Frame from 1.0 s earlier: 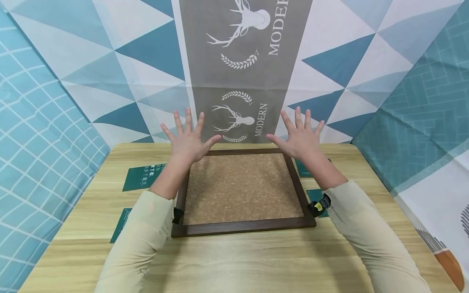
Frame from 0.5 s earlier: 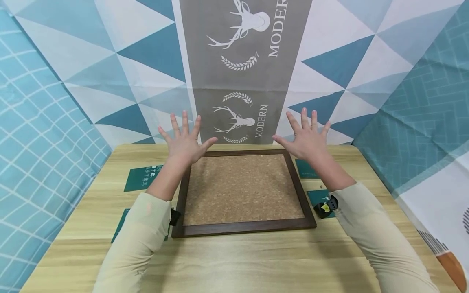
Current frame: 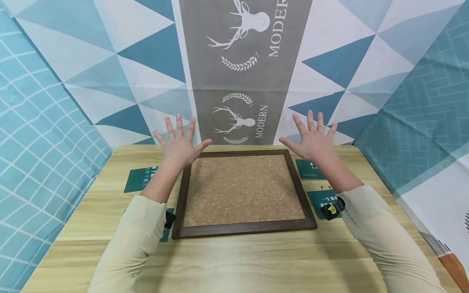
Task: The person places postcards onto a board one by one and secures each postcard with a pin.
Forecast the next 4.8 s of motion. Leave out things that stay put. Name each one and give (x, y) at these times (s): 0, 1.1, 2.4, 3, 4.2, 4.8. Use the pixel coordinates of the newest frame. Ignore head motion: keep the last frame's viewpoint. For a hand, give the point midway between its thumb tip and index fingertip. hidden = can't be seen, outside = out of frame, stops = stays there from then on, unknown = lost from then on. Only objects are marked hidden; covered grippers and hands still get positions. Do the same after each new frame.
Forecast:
left hand: (197, 128) (186, 137) (181, 150) (181, 158) (182, 169) (183, 172)
right hand: (285, 125) (302, 136) (319, 154) (324, 161) (333, 171) (333, 174)

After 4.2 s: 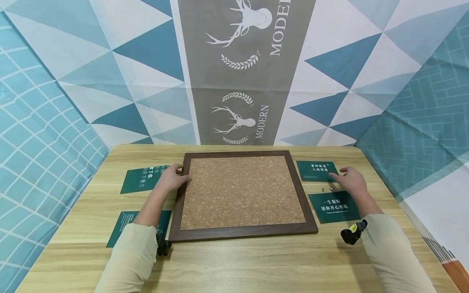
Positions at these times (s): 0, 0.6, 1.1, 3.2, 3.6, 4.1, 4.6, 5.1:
green postcard with white text: (317, 171) (318, 171) (318, 171) (321, 174) (322, 173) (321, 168) (316, 166) (309, 164)
right hand: (335, 173) (335, 176) (331, 182) (340, 172) (339, 172) (336, 168) (331, 165) (322, 165)

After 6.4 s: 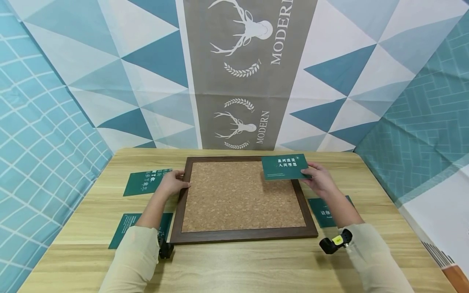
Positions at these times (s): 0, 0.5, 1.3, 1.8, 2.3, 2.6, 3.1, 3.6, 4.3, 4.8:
green postcard with white text: (285, 167) (277, 167) (264, 165) (255, 165) (251, 165) (248, 166) (242, 167) (235, 169) (226, 171) (223, 171)
right hand: (300, 167) (293, 167) (279, 165) (271, 165) (267, 165) (263, 165) (256, 166) (248, 169) (238, 172) (236, 171)

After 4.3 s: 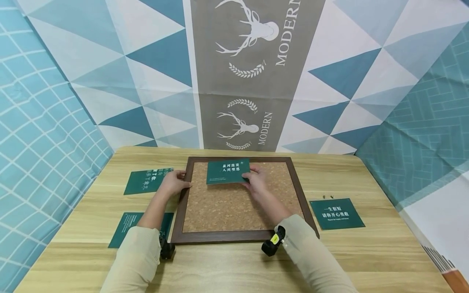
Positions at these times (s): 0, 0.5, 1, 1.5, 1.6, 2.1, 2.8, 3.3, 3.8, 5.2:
green postcard with white text: (228, 172) (225, 171) (223, 172) (220, 175) stops

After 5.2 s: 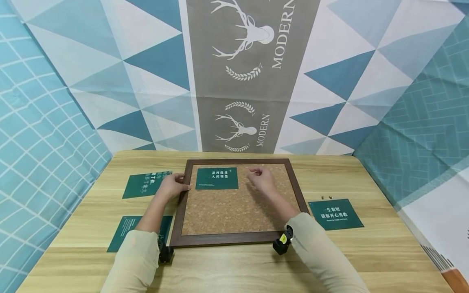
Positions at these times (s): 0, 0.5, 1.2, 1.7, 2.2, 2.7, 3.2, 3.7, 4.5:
right hand: (245, 173) (253, 172) (265, 172) (275, 172) (281, 171) (291, 172) (299, 172) (306, 174) (318, 177)

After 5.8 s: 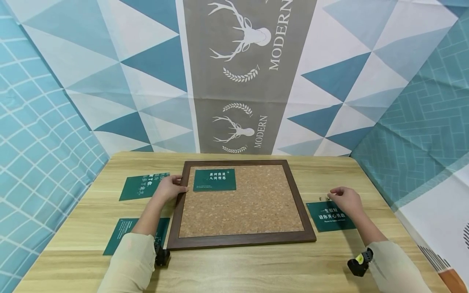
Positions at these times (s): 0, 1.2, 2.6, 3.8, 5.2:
small metal pushpin: (328, 199) (328, 198) (327, 194) (314, 186) (290, 180)
right hand: (329, 196) (328, 201) (327, 196) (312, 187) (288, 182)

